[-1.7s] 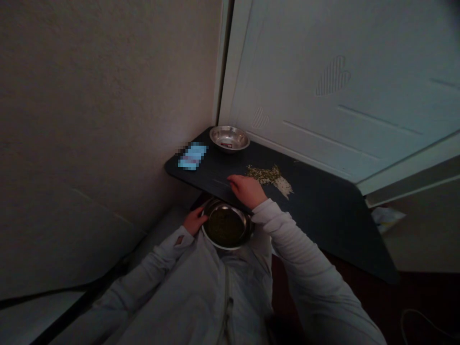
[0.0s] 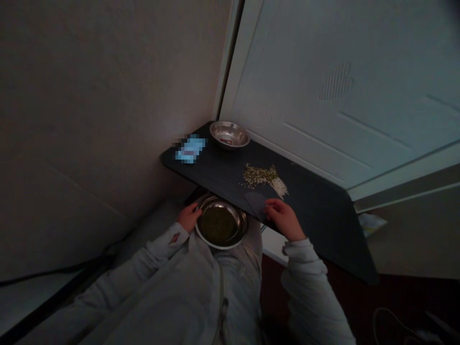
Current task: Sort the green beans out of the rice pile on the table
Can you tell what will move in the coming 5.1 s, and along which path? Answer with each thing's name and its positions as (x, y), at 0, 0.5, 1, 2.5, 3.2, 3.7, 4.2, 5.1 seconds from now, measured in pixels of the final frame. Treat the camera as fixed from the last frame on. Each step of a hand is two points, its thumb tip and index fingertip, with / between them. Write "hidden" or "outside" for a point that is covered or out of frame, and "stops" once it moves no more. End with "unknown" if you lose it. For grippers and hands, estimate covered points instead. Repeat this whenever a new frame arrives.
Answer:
clear plastic scraper: (257, 203) (226, 190) (249, 182) (251, 184) (260, 193) (252, 195) (247, 197) (251, 189)
steel bowl of green beans: (221, 222) (212, 218) (214, 218) (222, 221) stops
left hand: (203, 211)/(206, 204) (192, 210)/(196, 204) (193, 210)/(197, 205) (202, 211)/(205, 206) stops
right hand: (267, 209)/(264, 204) (237, 191)/(234, 189) (261, 183)/(256, 180) (262, 186)/(258, 183) (273, 194)/(268, 191) (265, 198)/(260, 195) (260, 199)/(256, 196) (263, 191)/(259, 188)

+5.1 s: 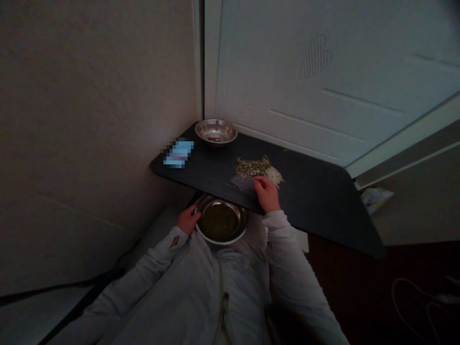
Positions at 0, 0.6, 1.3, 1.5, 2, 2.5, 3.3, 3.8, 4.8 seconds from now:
clear plastic scraper: (244, 183) (241, 186) (233, 191) (247, 180) (260, 180) (251, 183) (237, 183) (224, 188) (275, 194)
right hand: (256, 183)/(252, 181) (253, 185)/(249, 183) (244, 191)/(240, 189) (260, 181)/(256, 178) (273, 180)/(269, 177) (263, 180)/(260, 178) (248, 182)/(246, 182) (234, 190)/(235, 189) (284, 193)/(286, 194)

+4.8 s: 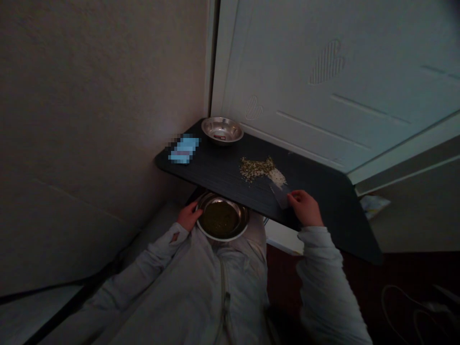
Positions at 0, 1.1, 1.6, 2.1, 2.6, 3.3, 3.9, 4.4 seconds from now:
clear plastic scraper: (279, 196) (256, 185) (267, 193) (262, 205) (257, 199) (249, 194) (242, 192) (233, 186)
right hand: (288, 195)/(290, 196) (265, 185)/(264, 185) (278, 192)/(277, 192) (273, 209)/(272, 208) (269, 202)/(268, 200) (260, 195)/(259, 194) (253, 193)/(252, 191) (243, 186)/(242, 185)

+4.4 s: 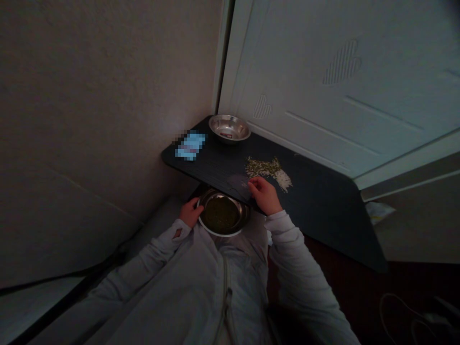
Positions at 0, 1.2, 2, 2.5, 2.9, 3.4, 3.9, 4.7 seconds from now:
clear plastic scraper: (239, 184) (249, 180) (246, 181) (242, 184) (241, 185) (248, 183) (243, 186) (251, 181)
right hand: (250, 185)/(248, 184) (260, 180)/(257, 178) (259, 181)/(256, 179) (256, 184)/(252, 182) (255, 186)/(251, 185) (261, 182)/(257, 181) (256, 185)/(251, 183) (263, 182)/(262, 178)

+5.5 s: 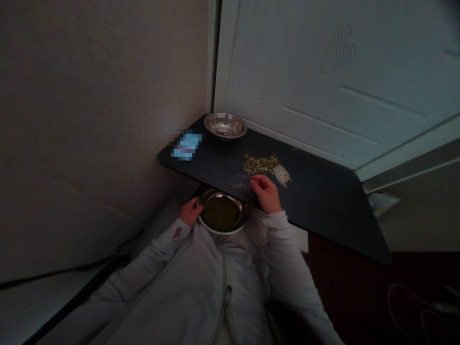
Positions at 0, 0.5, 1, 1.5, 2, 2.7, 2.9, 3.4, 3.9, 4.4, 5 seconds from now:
clear plastic scraper: (240, 182) (236, 185) (232, 186) (256, 182) (251, 186) stops
right hand: (252, 183)/(251, 180) (249, 185)/(247, 181) (244, 188)/(242, 183) (267, 180)/(265, 178) (264, 185)/(262, 184) (264, 187)/(263, 185) stops

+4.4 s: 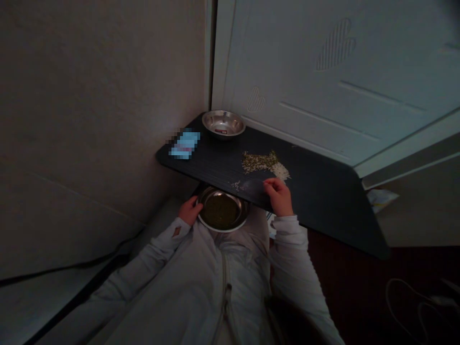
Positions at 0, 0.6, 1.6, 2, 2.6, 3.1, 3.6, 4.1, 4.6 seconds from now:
clear plastic scraper: (252, 187) (251, 186) (246, 187) (245, 188) (243, 189) (258, 183) stops
right hand: (265, 185)/(264, 185) (263, 185)/(262, 185) (259, 186)/(257, 184) (258, 187)/(256, 185) (255, 189)/(253, 186) (272, 181)/(269, 181) (270, 183)/(268, 184) (267, 185)/(265, 186) (268, 182)/(267, 183)

